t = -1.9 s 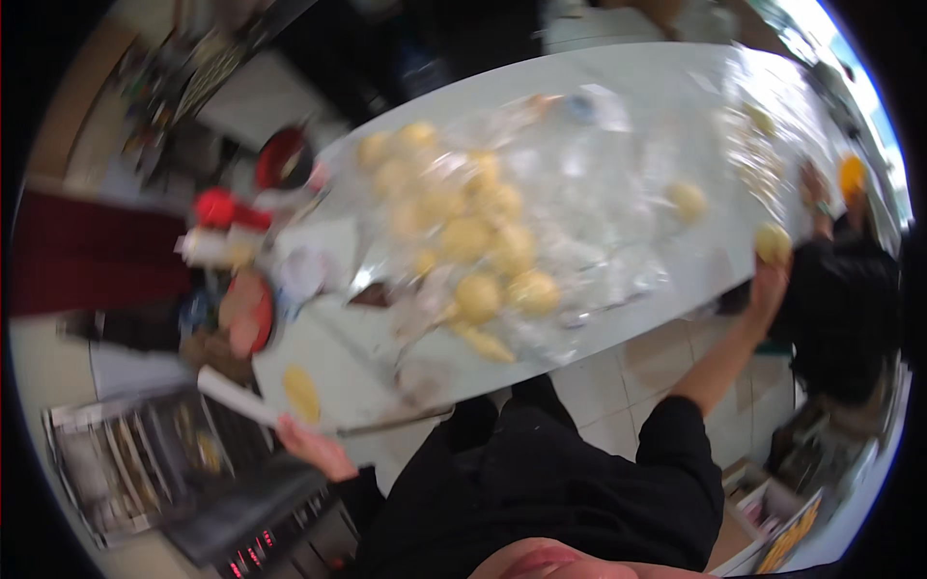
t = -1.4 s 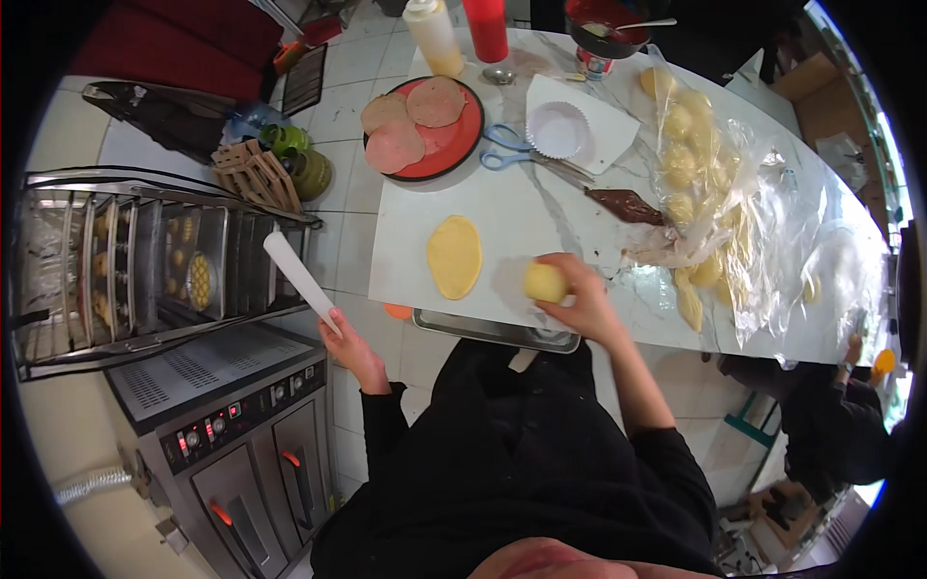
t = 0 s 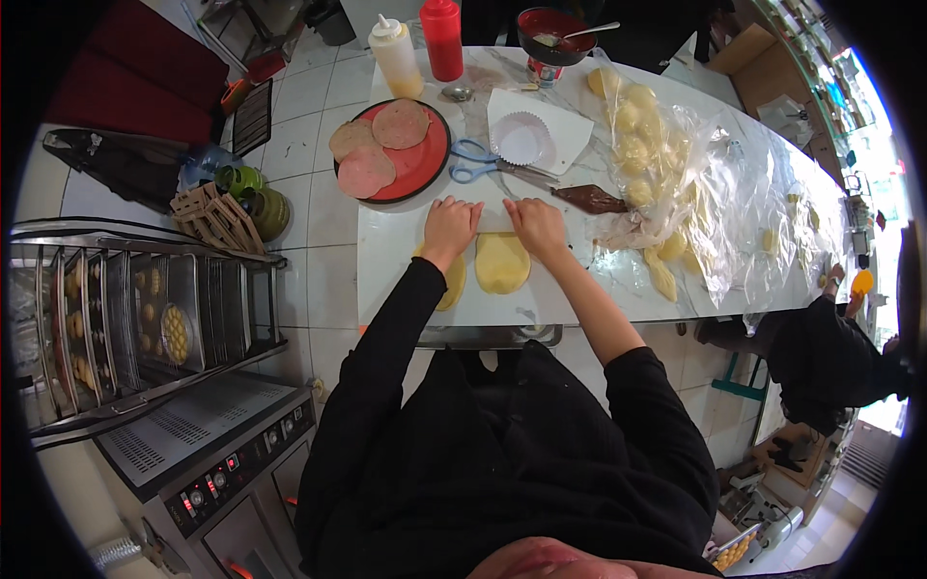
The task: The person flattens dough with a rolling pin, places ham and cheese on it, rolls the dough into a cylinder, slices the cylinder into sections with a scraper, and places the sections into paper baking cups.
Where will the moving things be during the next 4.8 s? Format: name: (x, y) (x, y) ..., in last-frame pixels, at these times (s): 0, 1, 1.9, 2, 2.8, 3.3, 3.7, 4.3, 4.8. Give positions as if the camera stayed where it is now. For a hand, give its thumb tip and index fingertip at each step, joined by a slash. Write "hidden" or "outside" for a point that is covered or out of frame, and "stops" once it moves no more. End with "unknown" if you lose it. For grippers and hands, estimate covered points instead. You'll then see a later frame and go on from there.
white rolling pin: (494, 223) (506, 335) (359, 289) (360, 289) (466, 266) (469, 219) (474, 224) (468, 305) (490, 323)
yellow dough piece: (503, 262) (503, 262) (516, 279) (518, 274) (499, 267) stops
left hand: (481, 209)/(472, 214) (472, 331)/(480, 317) (351, 322)/(333, 311) (351, 322)/(333, 311) (435, 283)/(431, 259) (433, 189)/(421, 168) (443, 208)/(434, 211) (444, 317)/(443, 296) (431, 254)/(421, 230)
right hand: (508, 208)/(520, 218) (524, 256)/(530, 222) (531, 257)/(523, 251) (531, 255)/(522, 248) (507, 278)/(506, 247) (506, 185)/(518, 172) (499, 211)/(510, 218) (504, 323)/(495, 291) (523, 338)/(514, 313)

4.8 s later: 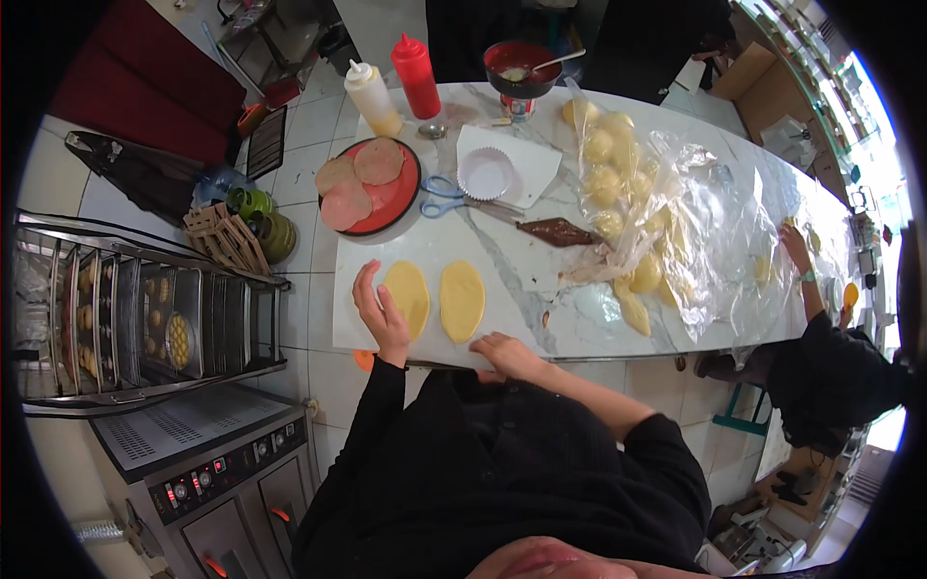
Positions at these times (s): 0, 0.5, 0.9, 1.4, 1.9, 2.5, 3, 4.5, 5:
white rolling pin: (452, 355) (553, 146) hidden hidden hidden hidden hidden (536, 133) (536, 133)
round pink ham slice: (346, 206) (346, 206) (346, 206) (347, 210) (350, 211) (401, 270) stops
round pink ham slice: (378, 161) (378, 161) (378, 161) (378, 161) (378, 161) (378, 161) (378, 161) (452, 272) (432, 274)
left hand: (388, 287)/(382, 264) (500, 295)/(488, 260) (367, 312)/(349, 283) (250, 329)/(235, 315) (257, 320)/(247, 304) (264, 338)/(255, 324) (260, 337)/(253, 324) (280, 312)/(279, 299) (396, 354)/(412, 327)
right hand: (484, 370)/(476, 345) (556, 181)/(570, 159) (460, 186)/(467, 160) (358, 239)/(361, 231) (363, 191)/(360, 184) (428, 259)/(430, 250) (412, 194)/(412, 171) (489, 277)/(498, 262) (447, 350)/(433, 328)

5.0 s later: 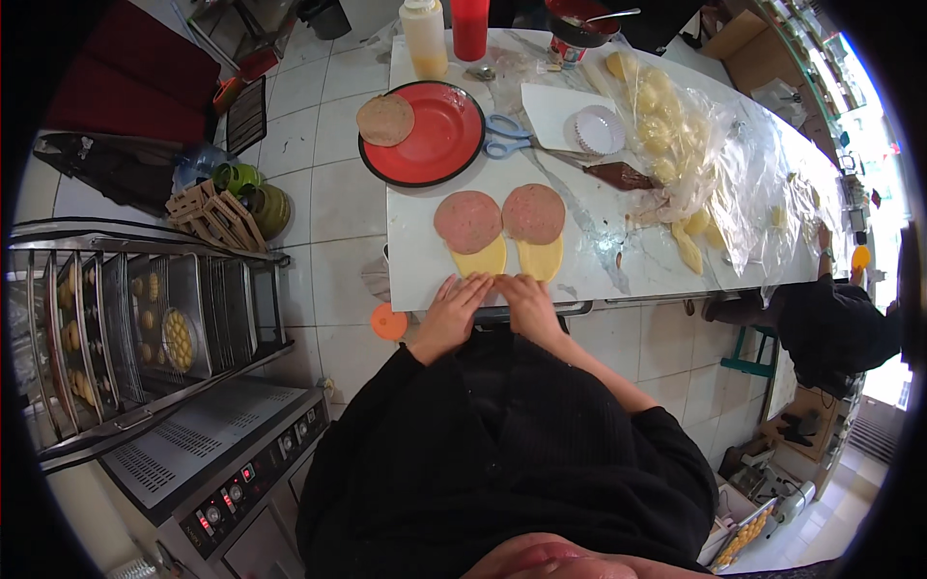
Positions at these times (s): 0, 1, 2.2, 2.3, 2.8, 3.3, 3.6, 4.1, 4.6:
round pink ham slice: (468, 221) (468, 221) (468, 221) (468, 221) (467, 222) (472, 222) (476, 249) (474, 252) (480, 261)
left hand: (465, 308)/(485, 277) (463, 337)/(475, 310) (486, 297)/(500, 270) (454, 263)/(452, 234) (460, 233)/(448, 217) (462, 231)/(457, 213) (453, 247)/(463, 233) (464, 238)/(463, 223) (458, 258)/(464, 248)
right hand: (518, 300)/(503, 277) (507, 322)/(491, 301) (575, 292)/(563, 266) (559, 258)/(546, 232) (478, 224)/(475, 197) (494, 226)/(484, 213) (502, 241)/(492, 233) (489, 228)/(488, 215) (511, 259)/(504, 251)

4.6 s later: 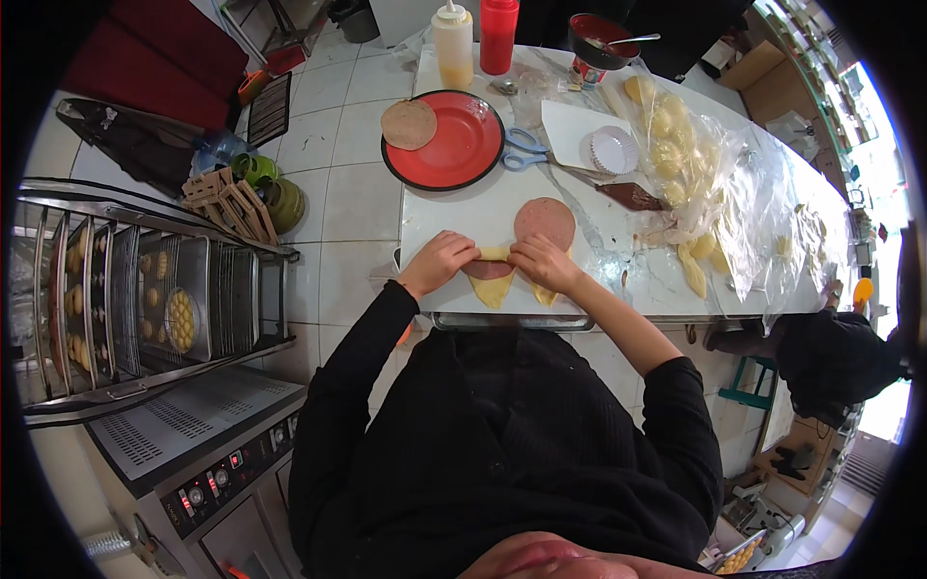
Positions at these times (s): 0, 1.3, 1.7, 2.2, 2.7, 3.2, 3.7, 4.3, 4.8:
yellow dough piece: (543, 289) (543, 289) (543, 289) (543, 289) (543, 289) (543, 289) (543, 289) (551, 277) (547, 270)
yellow dough piece: (491, 263) (490, 281) (491, 295) (483, 290) (456, 267) stops
round pink ham slice: (545, 223) (545, 223) (545, 223) (545, 223) (545, 223) (546, 227) (551, 228) (552, 258) (549, 263)
left hand: (467, 264)/(474, 255) (477, 287)/(482, 267) (478, 313)/(484, 297) (470, 306)/(475, 280) (454, 279)/(455, 251) (521, 229)/(515, 199) (537, 232)/(532, 216) (522, 247)/(535, 240) (535, 242)/(535, 231)
right hand: (518, 270)/(512, 261) (508, 284)/(506, 269) (509, 313)/(506, 301) (491, 303)/(484, 279) (468, 275)/(464, 253) (560, 225)/(572, 198) (552, 235)/(554, 214) (566, 258)/(561, 249) (554, 241)/(554, 230)

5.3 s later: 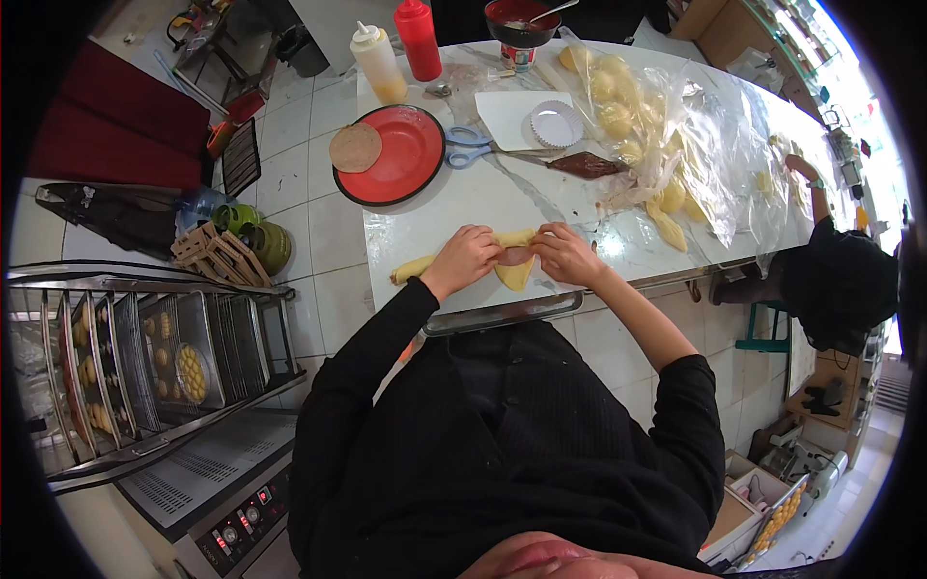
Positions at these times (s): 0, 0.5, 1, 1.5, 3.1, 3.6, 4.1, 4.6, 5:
yellow dough piece: (514, 249) (513, 255) (513, 261) (519, 277) (514, 260) (511, 258) (493, 264) stops
white plastic dough scraper: (517, 120) (517, 120) (517, 120) (517, 120) (522, 117) (558, 87) (542, 251) (512, 263) (498, 257)
left hand: (494, 256)/(500, 244) (493, 257)/(499, 248) (502, 265)/(506, 251) (502, 297)/(507, 287) (519, 280)/(524, 252) (521, 284)/(520, 245) (501, 283)/(499, 259) stops
right hand: (539, 253)/(530, 245) (536, 255)/(529, 246) (531, 264)/(528, 252) (538, 295)/(533, 283) (505, 150)/(509, 102) (569, 114)/(571, 97) (559, 241)/(567, 224) (522, 258)/(536, 239) (510, 263)/(521, 233)

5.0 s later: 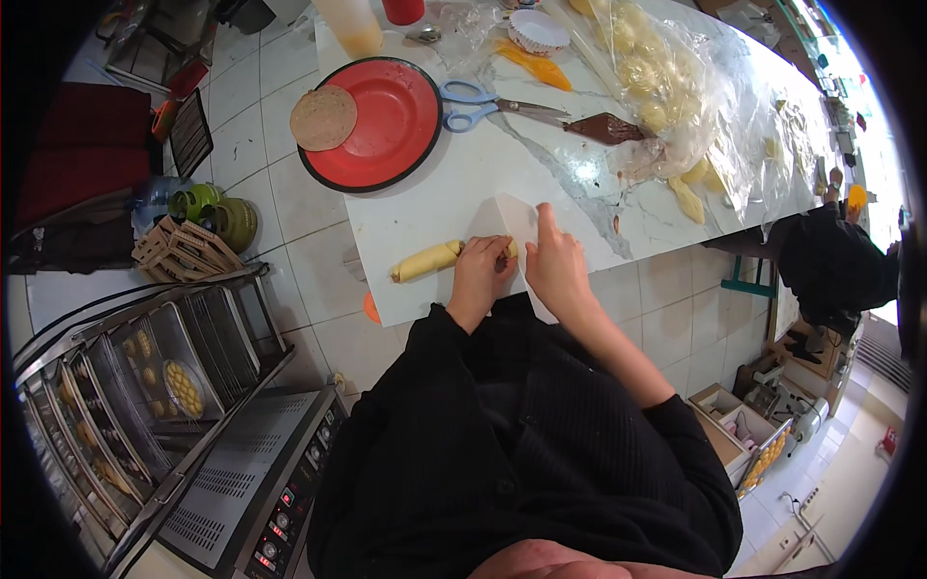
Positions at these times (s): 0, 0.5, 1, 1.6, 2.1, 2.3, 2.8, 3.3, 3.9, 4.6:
yellow dough piece: (508, 250) (521, 243) (519, 245) (520, 240) (533, 238) stops
white plastic dough scraper: (524, 253) (572, 261) (548, 255) (598, 230) (578, 255) (560, 253) (620, 219) (444, 289) (388, 270) (435, 282)
left hand: (509, 261)/(508, 239) (524, 257)/(521, 226) (525, 258)/(523, 234) (533, 254)/(528, 221) (540, 250)/(540, 227) (540, 253)/(539, 229) (536, 258)/(534, 215) (416, 281)/(408, 253) (421, 278)/(413, 259) (436, 268)/(428, 248)
right hand: (529, 248)/(541, 214) (568, 242)/(589, 206) (553, 254)/(564, 227) (592, 216)/(613, 182) (573, 241)/(591, 209) (561, 245)/(576, 210) (625, 198)/(647, 171) (453, 267)/(467, 224) (416, 282)/(412, 240) (456, 263)/(466, 226)

